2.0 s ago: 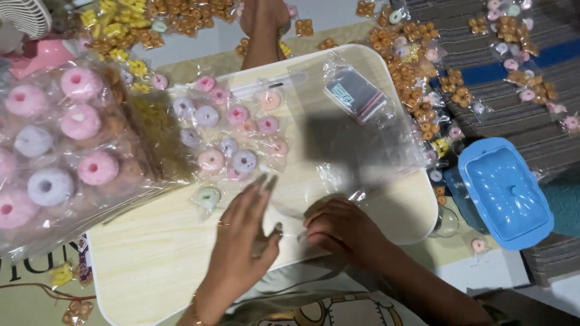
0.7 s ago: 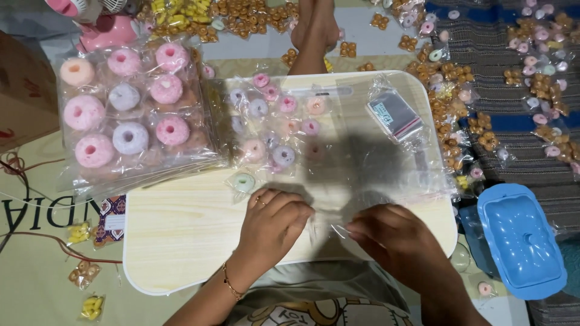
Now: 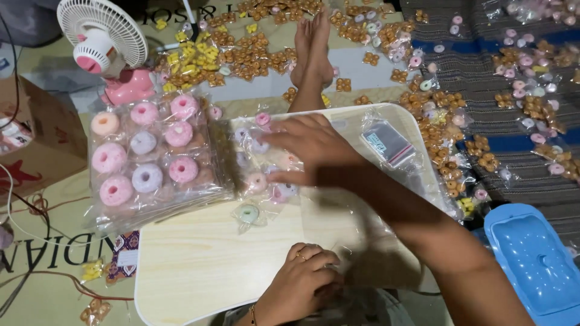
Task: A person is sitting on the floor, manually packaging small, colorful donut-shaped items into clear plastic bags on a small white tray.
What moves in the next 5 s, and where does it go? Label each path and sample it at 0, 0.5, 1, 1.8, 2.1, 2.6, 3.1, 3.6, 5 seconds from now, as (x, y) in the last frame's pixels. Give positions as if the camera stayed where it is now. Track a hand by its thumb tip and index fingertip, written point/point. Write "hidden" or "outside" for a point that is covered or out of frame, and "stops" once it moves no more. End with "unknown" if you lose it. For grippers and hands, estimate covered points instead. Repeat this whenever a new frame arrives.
large clear plastic bag: (349, 240) (355, 246) (369, 241) (363, 257) (361, 249) (353, 248) (367, 248) (375, 250) (355, 250)
wrapped pink donut: (323, 165) (323, 165) (323, 165) (323, 165) (323, 165) (323, 165) (323, 165) (323, 165) (282, 159)
wrapped lavender donut: (243, 159) (243, 159) (306, 120) (228, 217) stops
bunch of wrapped lavender and pink donuts: (255, 132) (261, 151) (329, 118) (266, 169) (256, 159) (250, 147) stops
wrapped peach donut: (312, 192) (312, 192) (312, 192) (312, 192) (312, 192) (312, 192) (312, 192) (312, 192) (261, 165)
left hand: (335, 289)/(338, 282) (344, 306)/(334, 283) (340, 291)/(338, 287) (337, 292)/(338, 283) (339, 291)/(339, 280) (336, 287)/(332, 282) (342, 293)/(340, 285) (341, 291)/(340, 281) (352, 287)/(348, 272)
right hand: (271, 180)/(260, 141) (259, 163)/(252, 146) (324, 124)/(323, 106) (267, 206)/(246, 160) (279, 222)/(257, 172) (268, 208)/(256, 192) (356, 245)/(341, 235) (346, 167)/(338, 153) (277, 177)/(269, 161)

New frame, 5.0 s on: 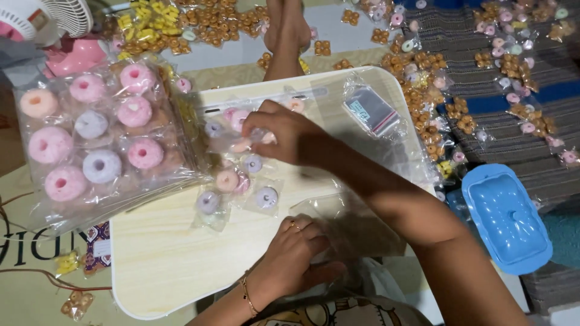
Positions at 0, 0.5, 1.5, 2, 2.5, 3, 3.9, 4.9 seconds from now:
large clear plastic bag: (344, 226) (345, 224) (352, 223) (347, 234) (364, 229) (356, 223) (338, 225) (339, 217)
wrapped peach donut: (295, 106) (292, 109) (336, 231) (328, 217) (380, 197) (370, 195) hidden hidden
left hand: (343, 264)/(339, 249) (333, 253)/(330, 218) (323, 230)/(325, 186) (313, 213)/(316, 206) (336, 258)/(343, 226) (326, 229)/(322, 227) (324, 217)/(321, 217) (301, 235)/(332, 206)
right hand: (259, 157)/(249, 140) (293, 102)/(294, 78) (346, 228)/(336, 225) (333, 214)/(333, 200) (387, 186)/(394, 166) (373, 203)/(372, 186) (340, 230)/(330, 218) (323, 218)/(319, 189)

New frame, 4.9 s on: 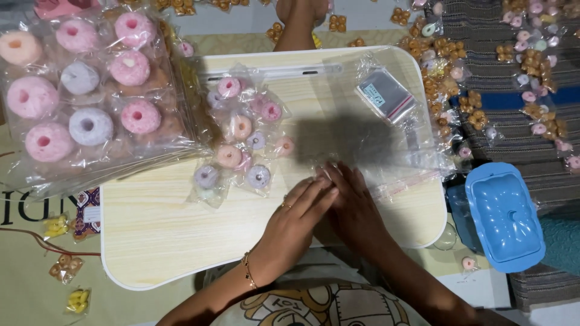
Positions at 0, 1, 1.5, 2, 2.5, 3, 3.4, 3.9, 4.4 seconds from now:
large clear plastic bag: (340, 204) (335, 170) (336, 165) (337, 168) (343, 184) (340, 178) (338, 178) (336, 177) (335, 164)
left hand: (299, 219)/(334, 193) (324, 222)/(355, 209) (323, 239)/(356, 224) (332, 249)/(368, 244) (314, 216)/(309, 177) (313, 216)/(306, 182) (313, 219)/(307, 183) (312, 217)/(302, 182) (308, 210)/(310, 182)
right hand: (323, 204)/(322, 174) (315, 170)/(316, 139) (309, 145)/(314, 118) (309, 147)/(313, 115) (317, 170)/(317, 144) (319, 166)/(323, 132) (318, 170)/(321, 135) (401, 253)/(379, 235) (358, 309)/(329, 290)

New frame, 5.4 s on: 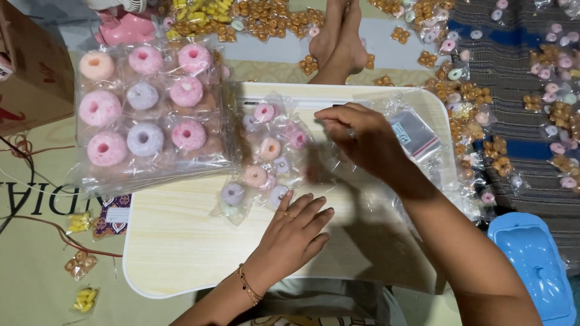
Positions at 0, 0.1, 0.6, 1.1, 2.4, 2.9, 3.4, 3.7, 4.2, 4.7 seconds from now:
large clear plastic bag: (353, 195) (352, 195) (353, 202) (353, 199) (361, 201) (362, 204) stops
wrapped pink donut: (298, 139) (298, 139) (305, 137) (327, 207) (450, 208) hidden hidden hidden hidden (361, 247)
left hand: (327, 235)/(330, 214) (328, 235)/(330, 215) (327, 236)/(330, 216) (319, 205)/(318, 184) (371, 272)/(372, 248) (368, 255)/(372, 244) (371, 257)/(388, 238) (371, 259)/(388, 240) (372, 261)/(388, 244) (343, 247)/(333, 202)
right hand: (331, 126)/(320, 119) (317, 135)/(312, 121) (311, 140)/(320, 139) (341, 212)/(343, 202) (475, 201)/(476, 204) (419, 274)/(416, 268) (395, 280)/(381, 264) (393, 270)/(382, 257) (370, 260)/(369, 240) (367, 253)/(365, 236)

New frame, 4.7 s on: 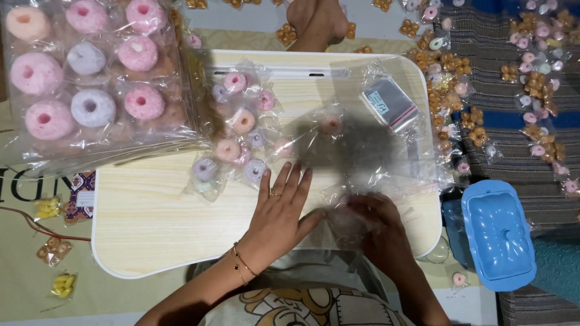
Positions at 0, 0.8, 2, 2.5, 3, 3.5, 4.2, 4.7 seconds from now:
large clear plastic bag: (340, 177) (341, 176) (341, 178) (339, 175) (342, 190) (342, 193) stops
wrapped peach donut: (332, 125) (332, 125) (332, 125) (332, 125) (332, 125) (332, 125) (332, 125) (331, 140)
wrapped pink donut: (343, 217) (337, 186) (329, 174) (325, 166) (331, 186) (320, 176) (303, 163) (312, 169)
left hand: (324, 217)/(313, 173) (325, 216)/(313, 173) (327, 215)/(316, 172) (325, 214)/(317, 171) (323, 213)/(311, 170) (325, 227)/(308, 169) (324, 226)/(309, 167) (324, 232)/(314, 171)
right hand: (349, 223)/(346, 206) (341, 209)/(338, 181) (333, 196)/(330, 178) (321, 202)/(313, 193) (336, 216)/(332, 199) (334, 195)/(321, 179) (321, 188)/(313, 177) (320, 185)/(326, 155)

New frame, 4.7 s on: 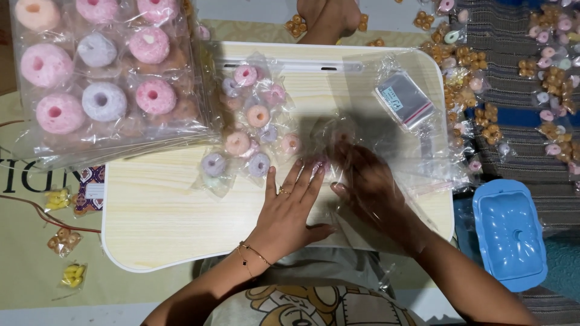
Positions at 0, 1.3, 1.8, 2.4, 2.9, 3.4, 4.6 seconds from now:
large clear plastic bag: (353, 192) (350, 197) (356, 197) (365, 199) (360, 196) (367, 198) (355, 197)
wrapped peach donut: (343, 139) (348, 143) (348, 143) (348, 143) (348, 143) (348, 143) (349, 150)
wrapped pink donut: (319, 167) (325, 162) (331, 157) (340, 159) (333, 153) (334, 154) (332, 167)
right hand: (328, 185)/(335, 153) (334, 195)/(323, 170) (337, 198)/(334, 174) (349, 196)/(338, 173) (338, 191)/(332, 164) (344, 188)/(340, 169) (333, 195)/(337, 173)

